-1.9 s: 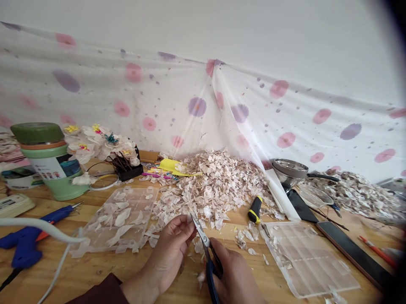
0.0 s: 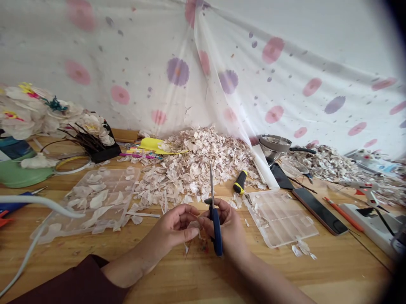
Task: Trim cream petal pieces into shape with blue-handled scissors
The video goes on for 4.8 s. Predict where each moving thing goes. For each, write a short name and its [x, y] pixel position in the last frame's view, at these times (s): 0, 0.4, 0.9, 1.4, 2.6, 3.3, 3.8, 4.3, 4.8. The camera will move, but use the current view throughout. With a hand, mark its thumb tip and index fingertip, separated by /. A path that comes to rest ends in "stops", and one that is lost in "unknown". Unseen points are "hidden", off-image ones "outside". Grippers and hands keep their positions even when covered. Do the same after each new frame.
blue-handled scissors: [214, 211] [213, 213] [199, 223] [195, 221] [195, 222] stops
cream petal piece: [195, 225] [187, 210] [175, 192] stops
left hand: [202, 228]/[200, 216] [190, 209]/[188, 201] [175, 193]/[172, 187] [176, 197]/[172, 190] [181, 200]/[176, 192] [178, 197]/[176, 187] [178, 198]/[177, 186] [177, 199]/[176, 186] [175, 195]/[174, 184]
right hand: [196, 217]/[206, 203] [199, 219]/[203, 208] [189, 246]/[195, 232] [193, 235]/[192, 231] [186, 237]/[189, 232] [192, 249]/[197, 235] [189, 249]/[196, 238] [188, 248]/[197, 240] [187, 243]/[194, 239]

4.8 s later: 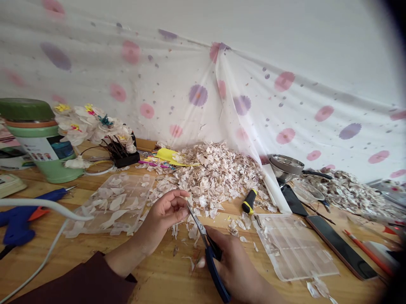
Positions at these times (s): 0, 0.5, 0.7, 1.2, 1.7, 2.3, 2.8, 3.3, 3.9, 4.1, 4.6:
blue-handled scissors: [207, 239] [218, 234] [218, 235] [225, 229] [220, 232] [221, 232] [220, 231] [217, 233] [217, 232] [219, 231] [213, 237]
cream petal piece: [189, 205] [200, 240] [202, 241] [202, 235] [201, 232] [195, 230] [200, 233] [200, 234] [201, 230] [202, 229] [199, 234]
left hand: [189, 208]/[188, 196] [207, 238]/[207, 220] [207, 244]/[209, 224] [205, 241]/[205, 221] [201, 233]/[202, 216] [198, 221]/[195, 208] [205, 237]/[203, 218] [202, 231]/[201, 215] [200, 227]/[200, 217] [199, 224]/[199, 217] [200, 228]/[199, 216]
right hand: [196, 258]/[202, 256] [203, 243]/[207, 230] [202, 244]/[208, 227] [209, 232]/[217, 219] [201, 241]/[212, 222] [204, 234]/[213, 221] [204, 237]/[213, 222] [200, 242]/[209, 227] [202, 241]/[210, 224] [204, 237]/[210, 225] [200, 244]/[205, 230]

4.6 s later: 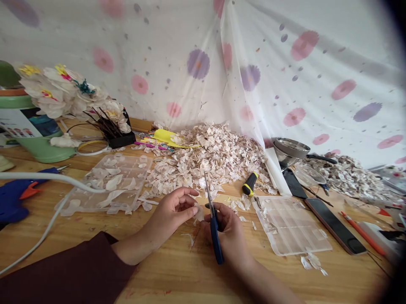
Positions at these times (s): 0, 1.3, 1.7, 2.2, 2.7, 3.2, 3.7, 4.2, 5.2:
cream petal piece: [199, 214] [187, 186] [187, 186] [186, 187] [187, 187] [189, 192] [201, 222] [201, 220] [187, 191]
left hand: [200, 208]/[199, 196] [189, 192]/[186, 178] [190, 192]/[186, 178] [190, 192]/[186, 178] [190, 192]/[186, 179] [190, 192]/[186, 178] [204, 221]/[205, 202] [205, 221]/[204, 200] [189, 192]/[187, 176]
right hand: [199, 223]/[205, 210] [201, 231]/[205, 226] [203, 232]/[205, 228] [201, 232]/[204, 229] [204, 231]/[205, 230] [207, 229]/[206, 228] [203, 220]/[211, 206] [207, 217]/[211, 207] [206, 229]/[210, 228]

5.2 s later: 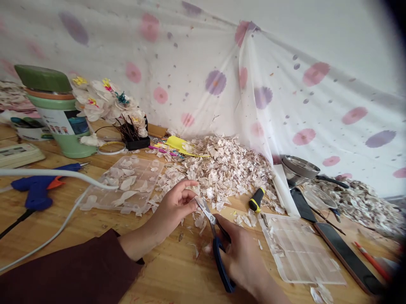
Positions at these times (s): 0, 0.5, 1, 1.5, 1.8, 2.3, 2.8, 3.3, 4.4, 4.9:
blue-handled scissors: [214, 228] [214, 228] [214, 228] [215, 229] [215, 230] [222, 226] [228, 223] [224, 227] [216, 235] [216, 232]
cream petal piece: [198, 199] [198, 200] [198, 199] [197, 203] [197, 204] [201, 205] [205, 225] [206, 234] [198, 208] [198, 207]
left hand: [200, 201]/[199, 185] [201, 203]/[201, 186] [202, 202]/[201, 185] [198, 205]/[201, 181] [196, 207]/[202, 180] [198, 207]/[201, 183] [210, 228]/[208, 202] [210, 237]/[212, 211] [200, 206]/[202, 182] [200, 206]/[202, 181]
right hand: [212, 241]/[217, 241] [213, 244]/[218, 244] [213, 245]/[211, 243] [217, 248]/[211, 244] [219, 245]/[214, 247] [215, 234]/[222, 238] [212, 229]/[219, 217] [209, 233]/[215, 219] [207, 260]/[215, 252] [208, 256]/[217, 249]

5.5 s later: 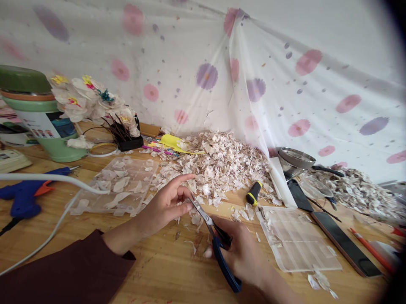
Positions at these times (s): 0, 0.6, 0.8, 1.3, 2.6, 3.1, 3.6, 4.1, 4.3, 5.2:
blue-handled scissors: [212, 228] [222, 224] [218, 227] [219, 226] [214, 224] [212, 223] [213, 222] [212, 223] [212, 224] [218, 222]
cream petal piece: [192, 202] [200, 224] [200, 232] [202, 227] [194, 200] [193, 200] [194, 200] [193, 201] [195, 201] [196, 204]
left hand: [193, 204]/[196, 178] [201, 225]/[205, 195] [204, 236]/[210, 206] [204, 229]/[207, 200] [191, 197]/[189, 172] [192, 199]/[188, 172] [192, 198]/[188, 171] [192, 199]/[189, 172] stops
right hand: [205, 248]/[217, 245] [205, 235]/[214, 226] [203, 237]/[210, 222] [205, 231]/[211, 222] [211, 244]/[215, 241] [212, 239]/[206, 212] [209, 237]/[208, 210] [211, 240]/[205, 222] [212, 242]/[210, 239] [209, 233]/[219, 234]

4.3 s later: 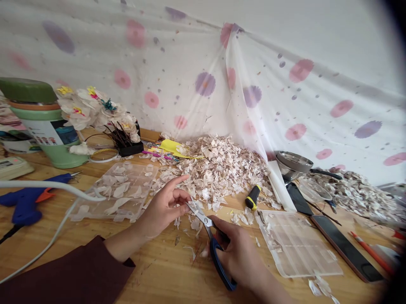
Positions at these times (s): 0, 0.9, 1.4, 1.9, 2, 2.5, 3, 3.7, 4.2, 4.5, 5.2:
blue-handled scissors: [211, 229] [217, 227] [219, 228] [222, 226] [222, 226] [222, 225] [222, 227] [224, 227] [228, 232] [212, 228] [209, 231]
cream petal piece: [193, 206] [195, 209] [204, 234] [207, 234] [207, 234] [202, 229] [204, 239] [204, 234] [195, 210] [191, 205] [193, 206]
left hand: [192, 204]/[188, 177] [193, 204]/[189, 179] [206, 228]/[202, 200] [209, 230]/[216, 223] [210, 232]/[217, 231] [206, 223]/[202, 228] [209, 233]/[203, 236] [208, 230]/[204, 230] [196, 207]/[191, 209] [192, 203]/[189, 194] [192, 204]/[188, 192]
right hand: [211, 247]/[209, 244] [208, 238]/[218, 239] [201, 240]/[212, 225] [209, 234]/[211, 226] [210, 233]/[211, 227] [209, 227]/[214, 222] [203, 235]/[215, 221] [206, 230]/[216, 219] [213, 236]/[219, 229] [202, 245]/[205, 230] [201, 249]/[203, 218]

